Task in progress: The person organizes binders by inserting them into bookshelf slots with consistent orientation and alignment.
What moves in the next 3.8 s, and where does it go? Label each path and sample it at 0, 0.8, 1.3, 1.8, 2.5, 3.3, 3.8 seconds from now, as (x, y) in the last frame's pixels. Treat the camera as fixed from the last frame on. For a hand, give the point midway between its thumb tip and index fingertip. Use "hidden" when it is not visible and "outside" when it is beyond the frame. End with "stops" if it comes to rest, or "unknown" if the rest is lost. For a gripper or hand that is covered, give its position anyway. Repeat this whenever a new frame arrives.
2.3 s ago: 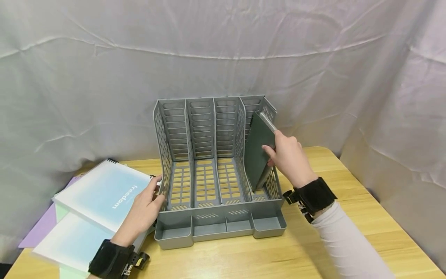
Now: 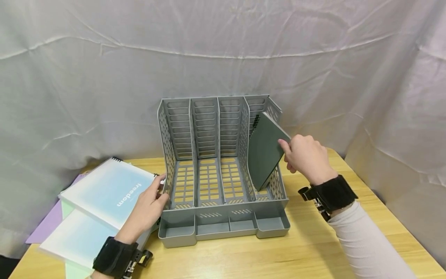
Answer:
left hand: (169, 182) (170, 180) (162, 179) (147, 184) (121, 187) (89, 193) (77, 196)
right hand: (284, 153) (279, 160) (271, 168) (256, 184) (227, 209) (177, 244) (155, 259)

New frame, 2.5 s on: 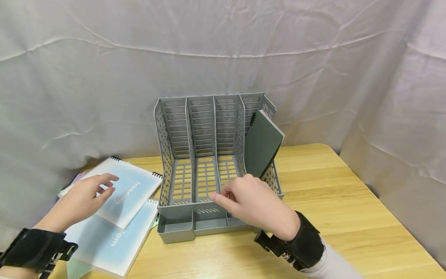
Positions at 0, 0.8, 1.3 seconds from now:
left hand: (120, 185) (89, 192) (77, 195)
right hand: (223, 204) (175, 238) (153, 254)

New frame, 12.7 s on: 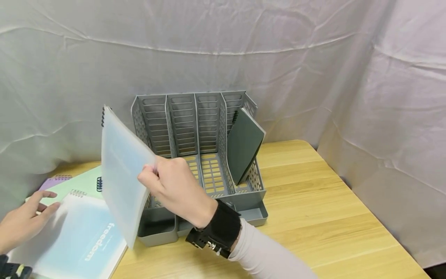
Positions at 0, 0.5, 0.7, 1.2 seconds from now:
blue freedom notebook with dark rings: (125, 174) (143, 169) (150, 168) (163, 165)
left hand: (58, 199) (78, 186) (86, 184) (105, 182)
right hand: (156, 177) (178, 168) (185, 168) (202, 166)

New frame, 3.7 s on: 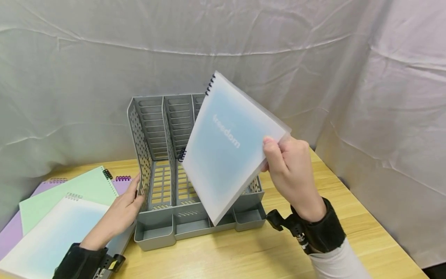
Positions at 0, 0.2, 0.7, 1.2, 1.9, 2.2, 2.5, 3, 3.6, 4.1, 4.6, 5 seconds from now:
blue freedom notebook with dark rings: (227, 143) (234, 140) (244, 138) (250, 134) (244, 132) (240, 130) (237, 130) (228, 135) (225, 134) (220, 139) (219, 143) (219, 144)
right hand: (267, 152) (271, 147) (282, 147) (285, 142) (277, 138) (274, 138) (266, 138) (255, 141) (248, 140) (240, 144) stops

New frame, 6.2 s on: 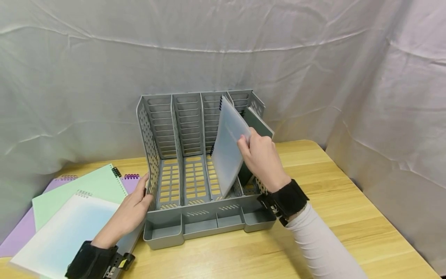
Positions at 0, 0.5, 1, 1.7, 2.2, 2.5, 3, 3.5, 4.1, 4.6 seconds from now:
left hand: (152, 181) (153, 181) (152, 181) (153, 178) (145, 180) (136, 186) (123, 192) (112, 195) (103, 197) (101, 198)
right hand: (246, 140) (246, 141) (247, 143) (245, 147) (247, 154) (245, 161) (232, 175) (213, 190) (192, 204) (177, 220)

